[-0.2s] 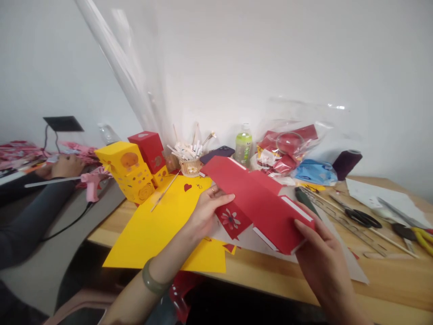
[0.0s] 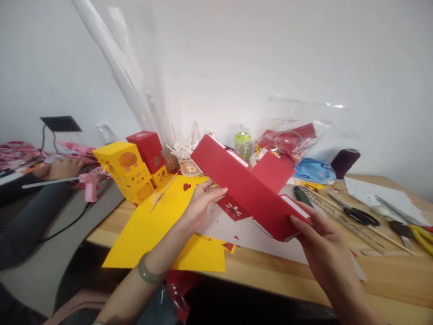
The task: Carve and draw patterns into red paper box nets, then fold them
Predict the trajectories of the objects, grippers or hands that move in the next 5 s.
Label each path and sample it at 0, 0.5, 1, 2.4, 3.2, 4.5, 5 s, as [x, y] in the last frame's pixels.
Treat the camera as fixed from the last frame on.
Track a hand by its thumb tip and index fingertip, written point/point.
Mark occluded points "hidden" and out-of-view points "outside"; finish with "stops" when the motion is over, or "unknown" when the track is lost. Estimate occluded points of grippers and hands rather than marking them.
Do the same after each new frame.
red paper box net: [252, 190] [250, 199] [246, 199] [283, 200] [321, 190] [243, 212] [244, 214]
left hand: [229, 188]/[227, 182] [225, 183]/[215, 185] [230, 176]/[228, 175] [237, 194]/[237, 185] [259, 239]/[252, 207] [231, 209]/[229, 198] [222, 204]/[213, 188]
right hand: [291, 213]/[290, 200] [280, 217]/[277, 205] [268, 225]/[265, 214] [290, 207]/[292, 211] [292, 221]/[282, 210] [286, 244]/[269, 225] [285, 239]/[266, 228]

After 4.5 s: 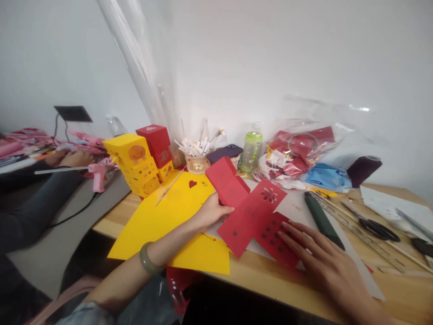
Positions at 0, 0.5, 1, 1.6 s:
left hand: [239, 210]/[237, 199] [229, 205]/[221, 188] [240, 227]/[248, 221] [238, 228]/[247, 223]
right hand: [297, 253]/[279, 231] [295, 246]/[274, 233] [289, 214]/[272, 206] [277, 209]/[264, 204]

